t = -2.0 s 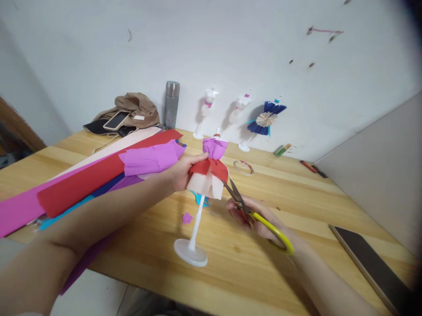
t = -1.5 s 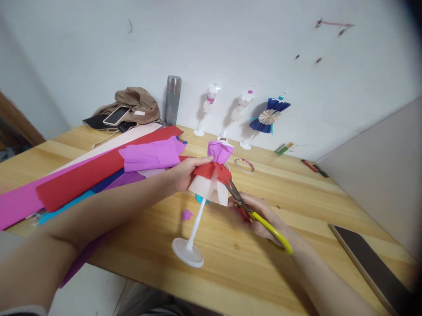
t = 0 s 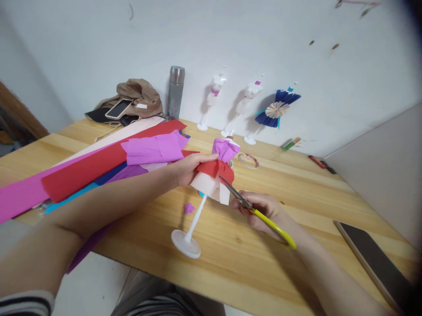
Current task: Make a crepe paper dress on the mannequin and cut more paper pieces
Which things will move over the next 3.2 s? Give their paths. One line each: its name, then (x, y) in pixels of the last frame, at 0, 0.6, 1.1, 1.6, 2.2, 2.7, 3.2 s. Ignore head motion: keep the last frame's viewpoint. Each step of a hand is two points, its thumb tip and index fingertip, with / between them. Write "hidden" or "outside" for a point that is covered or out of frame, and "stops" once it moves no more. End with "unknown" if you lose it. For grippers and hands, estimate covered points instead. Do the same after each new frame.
small white mannequin in pink and red paper dress: (214, 175) (215, 174) (215, 175) (215, 174) (214, 172) (210, 152) (206, 152)
scissors with yellow and red handles: (256, 212) (260, 211) (264, 212) (263, 213) (257, 214) (245, 229) (224, 208)
left hand: (219, 156)/(223, 165) (222, 155)/(224, 166) (222, 155)/(225, 166) (222, 154)/(224, 166) (222, 151)/(226, 165) (216, 126)/(213, 140) (217, 128)/(211, 141)
right hand: (244, 220)/(235, 212) (250, 217)/(235, 212) (257, 216)/(235, 211) (252, 217)/(236, 216) (238, 221)/(237, 218) (230, 237)/(236, 229) (235, 196)/(227, 193)

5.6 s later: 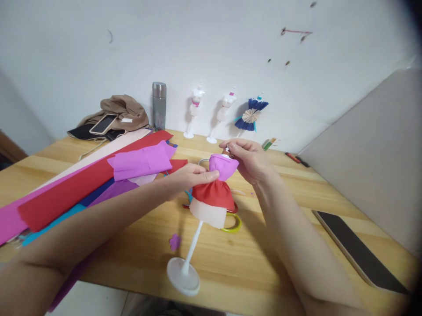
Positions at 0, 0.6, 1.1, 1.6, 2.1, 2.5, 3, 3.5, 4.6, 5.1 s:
small white mannequin in pink and red paper dress: (212, 197) (209, 203) (209, 200) (211, 194) (223, 179) (238, 176) (234, 162) (206, 147) (200, 163) (202, 167)
left hand: (227, 177)/(210, 188) (229, 191)/(220, 191) (223, 176)/(226, 190) (223, 183)/(209, 187) (198, 151)/(201, 161) (205, 212)/(201, 216) (220, 201)/(215, 204) (206, 187)/(201, 192) (210, 207)/(201, 208) (204, 211)/(199, 211)
right hand: (224, 145)/(223, 147) (217, 147)/(215, 148) (220, 146)/(216, 147) (227, 140)/(224, 142) (255, 126)/(251, 128) (269, 121)/(266, 125) (278, 120)/(272, 123) (220, 171)/(205, 160) (212, 175)/(214, 185) (218, 174)/(219, 183)

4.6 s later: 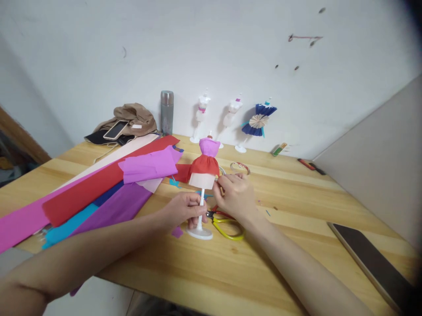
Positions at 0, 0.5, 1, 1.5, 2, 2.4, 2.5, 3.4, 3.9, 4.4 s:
small white mannequin in pink and red paper dress: (204, 169) (207, 172) (203, 169) (206, 175) (205, 176) (207, 178) (207, 178) (207, 178) (205, 178) (204, 175)
left hand: (213, 213)/(205, 213) (207, 216)/(203, 216) (205, 213)/(201, 214) (205, 221)/(203, 221) (206, 222)/(202, 222) (206, 224)/(205, 223) (207, 224)/(205, 223) (207, 227)/(204, 223) (208, 226)/(204, 224) (206, 216)/(203, 222)
right hand: (216, 180)/(219, 191) (223, 180)/(223, 189) (220, 184)/(221, 193) (221, 181)/(214, 179) (214, 188)/(211, 189) (212, 185)/(211, 191) (211, 188)/(210, 193) (218, 177)/(227, 190) (216, 185)/(221, 199) (221, 181)/(220, 179)

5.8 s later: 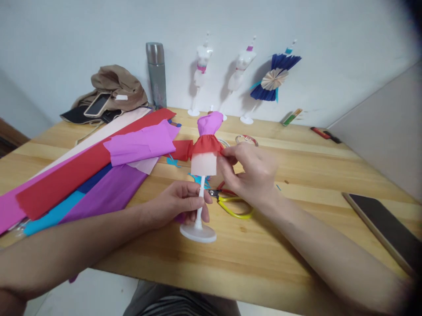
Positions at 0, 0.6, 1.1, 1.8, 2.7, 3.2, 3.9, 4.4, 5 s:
left hand: (212, 200)/(208, 204) (212, 200)/(207, 203) (214, 203)/(210, 204) (215, 207)/(209, 206) (211, 205)/(207, 203) (207, 202)/(206, 199) (210, 206)/(204, 203) stops
right hand: (224, 154)/(221, 163) (225, 155)/(222, 151) (231, 154)/(220, 156) (223, 157)/(216, 161) (232, 155)/(225, 157) (225, 161)/(217, 158) (226, 156)/(209, 149) (217, 163)/(210, 165) (216, 165)/(206, 156)

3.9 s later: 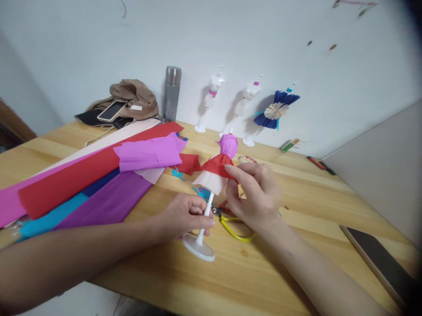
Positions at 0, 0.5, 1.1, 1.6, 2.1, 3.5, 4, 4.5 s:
left hand: (215, 224)/(208, 220) (217, 229)/(209, 224) (216, 227)/(205, 224) (216, 225)/(201, 223) stops
right hand: (236, 176)/(222, 168) (226, 182)/(221, 184) (225, 183)/(219, 175) (234, 182)/(228, 180) (233, 179)/(229, 183) (233, 181)/(231, 184) (230, 184)/(227, 193) (226, 183)/(219, 177)

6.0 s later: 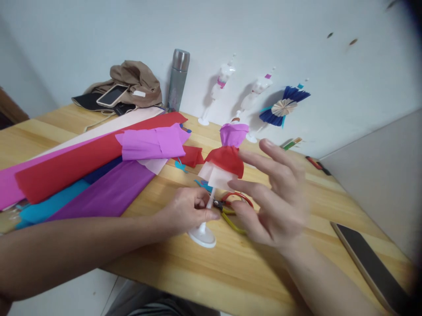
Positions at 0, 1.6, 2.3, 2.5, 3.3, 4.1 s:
small white mannequin in pink and red paper dress: (223, 164) (214, 147) (209, 142) (204, 139) (204, 137) (228, 159)
scissors with yellow and red handles: (228, 212) (228, 212) (228, 212) (230, 211) (262, 207) (290, 192)
left hand: (218, 214)/(205, 213) (210, 193)/(206, 199) (208, 186)/(207, 187) (208, 182)/(205, 187) (208, 181)/(206, 184) (215, 201)/(212, 206)
right hand: (235, 197)/(231, 191) (232, 187)/(226, 181) (237, 182)/(237, 192) (241, 206)/(244, 212) (263, 204)/(257, 199) (296, 217)/(251, 187)

